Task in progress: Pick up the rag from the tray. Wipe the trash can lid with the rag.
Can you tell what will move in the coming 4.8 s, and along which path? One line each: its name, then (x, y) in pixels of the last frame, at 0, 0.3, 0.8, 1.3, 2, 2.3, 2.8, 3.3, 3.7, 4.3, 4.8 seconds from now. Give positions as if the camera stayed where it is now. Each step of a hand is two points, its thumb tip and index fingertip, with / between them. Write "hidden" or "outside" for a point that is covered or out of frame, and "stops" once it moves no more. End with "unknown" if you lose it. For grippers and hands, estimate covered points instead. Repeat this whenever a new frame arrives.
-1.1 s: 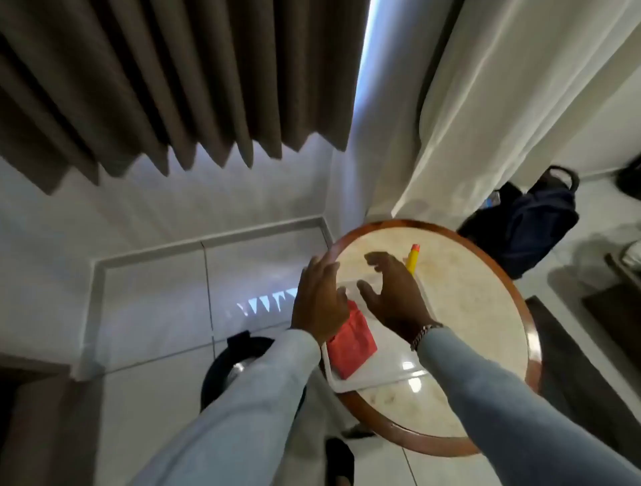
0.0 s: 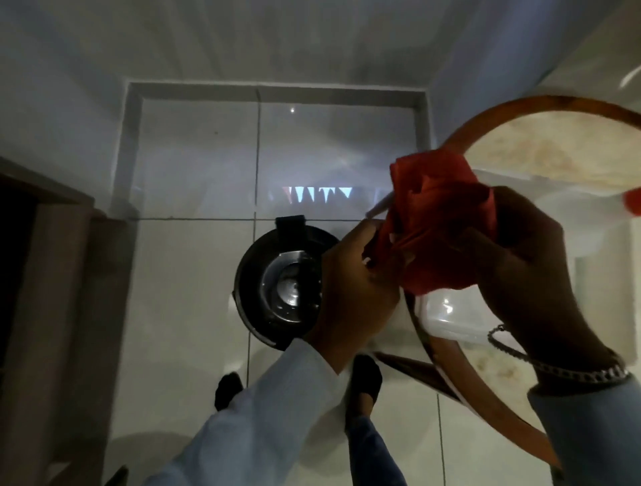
red cloth rag: (436, 220) (320, 255) (312, 289) (301, 272) (300, 284) (291, 278) (285, 310) (297, 309) (301, 310) (274, 293) (281, 299)
left hand: (410, 243)/(406, 238) (306, 264)/(300, 253) (270, 324)/(251, 252) (272, 326)/(257, 260) (270, 328)/(260, 259) (271, 328)/(261, 259) (273, 327)/(261, 259) stops
right hand: (447, 220)/(448, 201) (324, 251)/(333, 227) (308, 278)/(327, 251) (305, 253)/(307, 237) (292, 281)/(297, 257) (281, 288)/(283, 269) (280, 324)/(274, 302) (286, 317)/(287, 295) (287, 309)/(290, 294) (265, 287)/(265, 273) (271, 293)/(274, 277)

